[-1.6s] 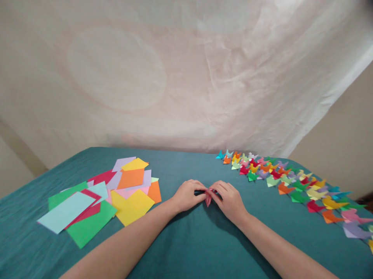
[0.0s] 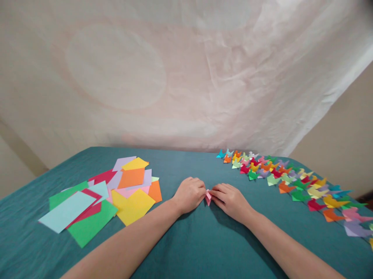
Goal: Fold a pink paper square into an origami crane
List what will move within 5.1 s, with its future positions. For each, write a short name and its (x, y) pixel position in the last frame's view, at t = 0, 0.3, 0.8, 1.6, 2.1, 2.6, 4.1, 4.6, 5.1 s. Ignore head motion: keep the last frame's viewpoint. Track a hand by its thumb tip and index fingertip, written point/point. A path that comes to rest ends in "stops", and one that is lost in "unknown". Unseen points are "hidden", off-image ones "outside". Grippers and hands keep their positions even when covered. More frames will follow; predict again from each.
left hand: (207, 195)/(205, 196) (206, 194)/(206, 196) (198, 195)/(208, 195) (204, 195)/(203, 195) (204, 194)/(201, 193) (204, 194)/(202, 194) (204, 193)/(202, 194) (199, 193)/(207, 194) (202, 196)/(205, 196)

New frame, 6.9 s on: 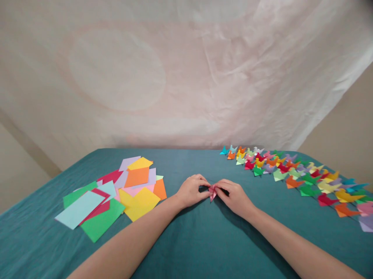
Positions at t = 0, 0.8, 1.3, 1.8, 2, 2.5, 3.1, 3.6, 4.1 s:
left hand: (212, 194)/(212, 189) (211, 190)/(210, 191) (209, 191)/(210, 192) (203, 190)/(211, 193) stops
right hand: (217, 189)/(213, 193) (217, 191)/(212, 191) (222, 195)/(212, 195) (221, 195)/(212, 197) (221, 196)/(213, 198) (225, 199)/(214, 200) (231, 205)/(212, 199) (234, 210)/(211, 201) (241, 213)/(212, 210)

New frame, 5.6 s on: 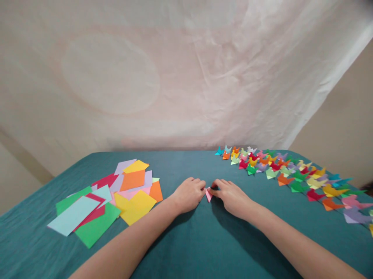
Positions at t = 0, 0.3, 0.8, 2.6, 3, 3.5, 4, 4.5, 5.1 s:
left hand: (203, 194)/(203, 195) (204, 193)/(204, 193) (206, 202)/(207, 200) unknown
right hand: (220, 194)/(209, 194) (220, 195)/(208, 193) (221, 195)/(208, 194) (233, 209)/(212, 192) (234, 208)/(213, 192) (227, 197)/(209, 186) (220, 196)/(207, 189) stops

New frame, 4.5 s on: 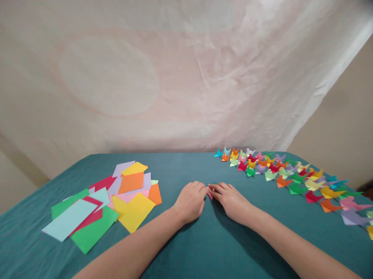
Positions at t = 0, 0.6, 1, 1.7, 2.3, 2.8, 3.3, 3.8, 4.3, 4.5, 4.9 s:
left hand: (204, 199)/(209, 196) (208, 203)/(211, 200) (208, 204)/(212, 201) (205, 201)/(212, 198) (207, 204)/(213, 202) (204, 205)/(213, 202) (201, 201)/(211, 197) (201, 200)/(211, 195) (201, 197)/(212, 188) (204, 195)/(212, 187) (205, 196)/(211, 185)
right hand: (219, 198)/(207, 193) (219, 199)/(207, 192) (217, 199)/(207, 193) (216, 199)/(208, 193) (217, 198)/(208, 193) (224, 201)/(207, 192) (225, 200)/(209, 195) (218, 194)/(210, 188) (216, 192)/(211, 192) (216, 192)/(211, 192) (215, 188)/(212, 191)

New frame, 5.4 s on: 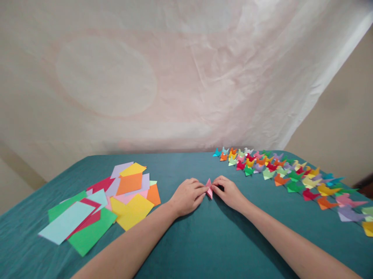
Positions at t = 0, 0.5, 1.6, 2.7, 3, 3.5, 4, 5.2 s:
right hand: (213, 186)/(211, 190) (212, 186)/(212, 190) (212, 189)/(210, 190) (214, 194)/(209, 194) (213, 193)/(209, 193) (211, 189)/(206, 187) (211, 190)/(207, 189) (225, 206)/(207, 195)

